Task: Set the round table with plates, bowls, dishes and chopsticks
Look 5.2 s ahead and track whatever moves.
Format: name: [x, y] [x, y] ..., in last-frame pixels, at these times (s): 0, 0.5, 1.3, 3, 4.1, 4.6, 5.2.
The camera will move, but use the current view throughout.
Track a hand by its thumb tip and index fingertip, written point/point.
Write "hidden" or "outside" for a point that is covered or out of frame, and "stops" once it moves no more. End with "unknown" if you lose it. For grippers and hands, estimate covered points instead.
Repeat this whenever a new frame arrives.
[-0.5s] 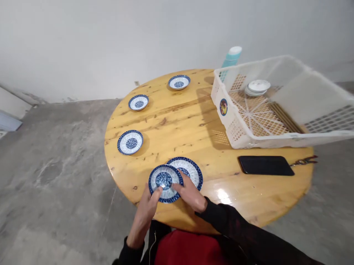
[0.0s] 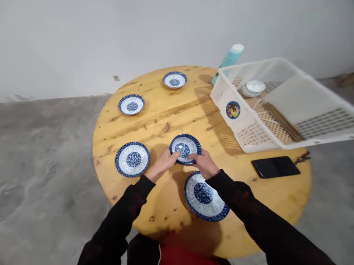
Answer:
blue and white patterned bowl: [185, 149] [174, 125] [173, 123] [214, 189] [207, 191] stops
left hand: [182, 152]/[179, 157] [167, 126]/[167, 128] unknown
right hand: [188, 156]/[187, 149] [173, 131]/[175, 127] [174, 124]/[176, 124] [224, 198]/[224, 205] [223, 206]/[224, 212] [187, 227]/[187, 223] outside

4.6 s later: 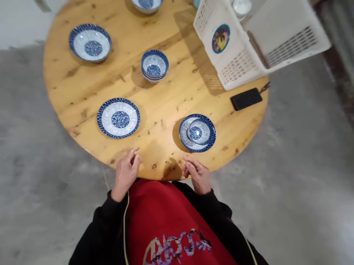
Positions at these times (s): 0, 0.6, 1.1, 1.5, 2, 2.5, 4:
blue and white patterned plate: [90, 43] [90, 43] [90, 43] [90, 43] [90, 43] [90, 43] [81, 40]
left hand: [138, 156]/[140, 148] [155, 217]/[157, 205] [95, 216]/[103, 201] [16, 211]/[39, 195] [27, 151]/[45, 147] [23, 98]/[40, 101] [70, 42]/[63, 42]
right hand: [187, 161]/[184, 160] [179, 205]/[174, 197] [129, 202]/[128, 195] [67, 199]/[66, 197] [55, 160]/[56, 160] [46, 114]/[48, 117] [62, 70]/[70, 81]

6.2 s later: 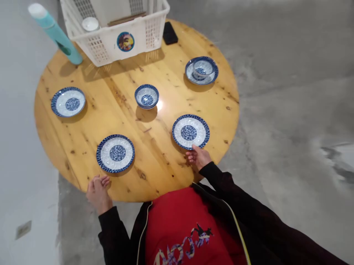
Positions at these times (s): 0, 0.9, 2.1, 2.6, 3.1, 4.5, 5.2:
blue and white patterned bowl: [147, 96] [147, 96] [192, 128] [193, 131] [188, 137] stops
left hand: [99, 179]/[99, 176] [133, 108]/[131, 107] [178, 130]/[182, 124] [181, 131]/[184, 129] unknown
right hand: [190, 144]/[190, 150] [162, 99]/[161, 97] [203, 128]/[200, 128] [203, 132]/[202, 129] [202, 135]/[204, 135] [206, 128]/[207, 127] [159, 108]/[160, 105]

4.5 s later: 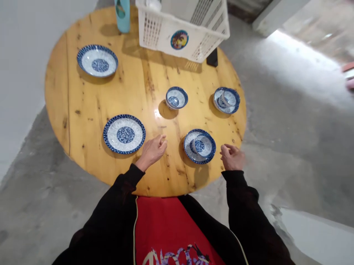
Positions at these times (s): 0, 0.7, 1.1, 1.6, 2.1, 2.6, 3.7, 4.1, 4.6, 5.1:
blue and white patterned bowl: [176, 98] [176, 98] [174, 98] [181, 92] [167, 131] [109, 178] [127, 135] [127, 135] [124, 135] [123, 134]
left hand: [165, 141]/[168, 138] [151, 126]/[153, 120] [167, 102]/[165, 97] [174, 101]/[170, 89] [158, 139]/[152, 124] [92, 183]/[98, 168] [115, 127]/[116, 132] [113, 122]/[114, 129] [112, 123]/[114, 128] [109, 119]/[111, 125]
right hand: [221, 146]/[220, 145] [187, 108]/[187, 107] [184, 102]/[182, 100] unknown

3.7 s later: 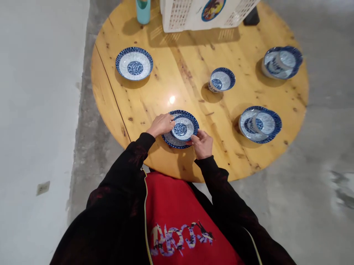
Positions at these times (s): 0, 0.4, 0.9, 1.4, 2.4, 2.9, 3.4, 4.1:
blue and white patterned bowl: [222, 79] [222, 79] [222, 79] [222, 79] [222, 79] [222, 79] [186, 73] [137, 65]
left hand: [173, 122]/[172, 127] [171, 118]/[170, 124] [170, 118]/[171, 124] [167, 116]/[167, 121] [132, 122]/[138, 124] [135, 113]/[139, 116] [133, 100]/[138, 104] [123, 49]/[126, 56]
right hand: [191, 136]/[191, 133] [192, 135]/[194, 134] [187, 136]/[190, 136] [188, 136]/[192, 137] [177, 118]/[180, 118] [217, 78]/[216, 83] unknown

